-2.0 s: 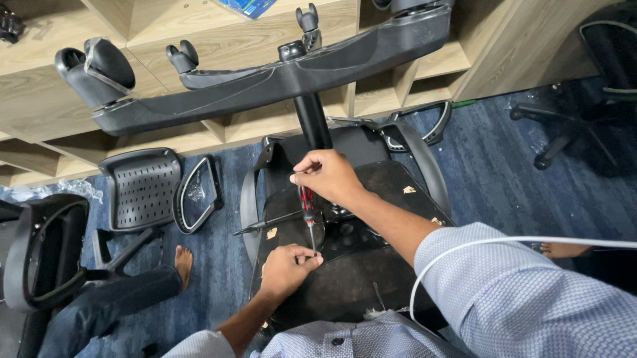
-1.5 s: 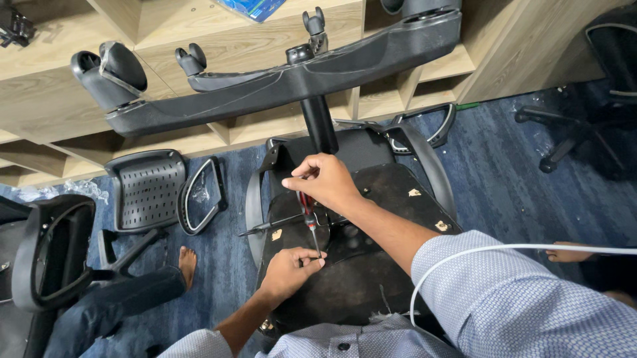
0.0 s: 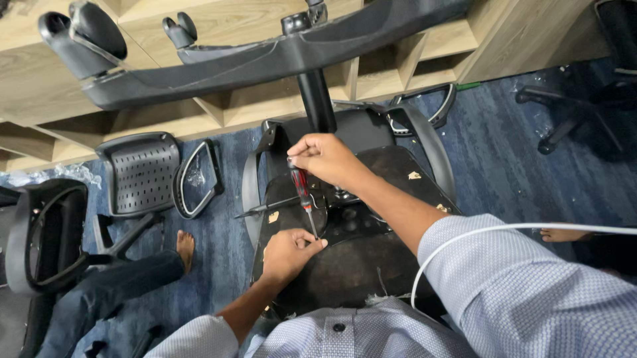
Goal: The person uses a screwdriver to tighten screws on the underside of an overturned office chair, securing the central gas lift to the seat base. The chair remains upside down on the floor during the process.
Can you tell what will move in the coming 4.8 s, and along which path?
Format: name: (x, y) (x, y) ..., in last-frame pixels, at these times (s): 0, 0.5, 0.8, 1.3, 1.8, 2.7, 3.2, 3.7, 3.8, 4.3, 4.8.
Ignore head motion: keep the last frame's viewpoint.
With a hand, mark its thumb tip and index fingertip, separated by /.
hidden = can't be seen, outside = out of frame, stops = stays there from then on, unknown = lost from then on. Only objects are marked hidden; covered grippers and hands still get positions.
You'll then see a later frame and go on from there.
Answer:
red and black screwdriver: (305, 199) (306, 197) (308, 199) (311, 198) (308, 199) (309, 197) (311, 197) (314, 198) stops
right hand: (290, 160)/(289, 156) (290, 162)/(288, 158) (290, 165)/(294, 162) (296, 163)/(302, 159) (289, 163)/(296, 159) (293, 165)/(305, 157) (296, 163)/(305, 158) (300, 161)/(307, 158) (304, 159)/(310, 154) (310, 160)/(317, 152) (304, 159)/(314, 153)

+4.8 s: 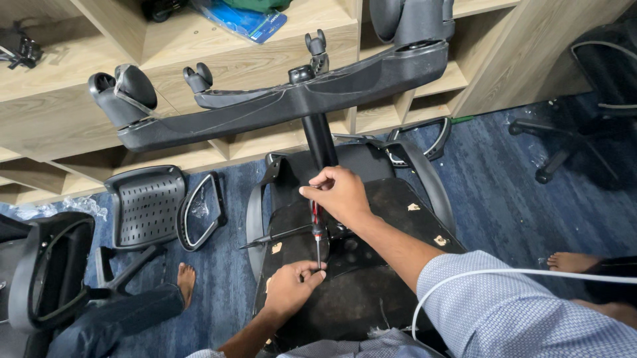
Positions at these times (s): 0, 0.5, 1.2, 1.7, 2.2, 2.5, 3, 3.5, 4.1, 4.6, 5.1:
right hand: (305, 192)/(314, 186) (307, 192)/(313, 184) (319, 190)/(320, 182) (307, 193)/(312, 180) (301, 194)/(302, 186) (291, 198)/(300, 191) (292, 196)/(298, 192) (290, 196)/(296, 192) (293, 193)/(300, 190) (299, 194)/(308, 189) (298, 194)/(305, 188)

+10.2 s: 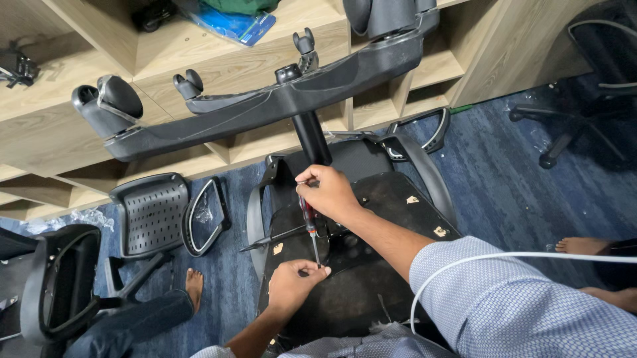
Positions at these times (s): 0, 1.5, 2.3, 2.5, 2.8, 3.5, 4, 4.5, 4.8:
left hand: (327, 271)/(319, 274) (325, 271)/(317, 271) (326, 268)/(323, 264) (325, 269)/(319, 267) (327, 269)/(317, 269) (327, 267)/(320, 265) (329, 269)/(317, 272) (325, 268)/(321, 264) (326, 272)/(321, 260)
right hand: (297, 188)/(298, 181) (297, 189)/(297, 180) (301, 190)/(309, 182) (304, 187)/(310, 179) (303, 185)/(305, 178) (308, 181)/(315, 176) (306, 185)/(305, 178) (292, 201)/(297, 184) (294, 198)/(298, 181)

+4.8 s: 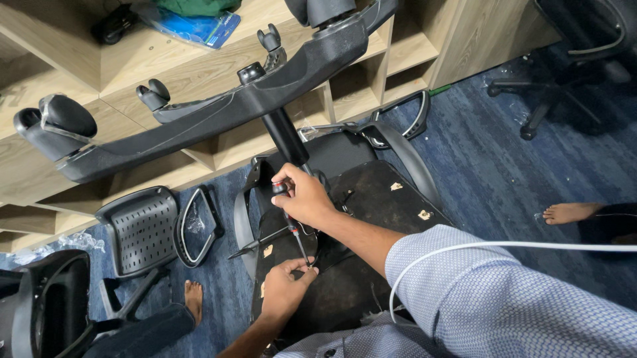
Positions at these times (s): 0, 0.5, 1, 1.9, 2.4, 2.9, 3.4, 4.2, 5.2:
left hand: (315, 271)/(310, 260) (315, 270)/(310, 268) (316, 269)/(314, 264) (317, 273)/(308, 274) stops
right hand: (274, 201)/(276, 184) (270, 205)/(267, 188) (266, 201)/(265, 187) (267, 200)/(272, 190) (267, 200)/(275, 190) (266, 198)/(276, 192) (271, 194)/(281, 189) (282, 189)/(286, 178) (281, 192)/(286, 184)

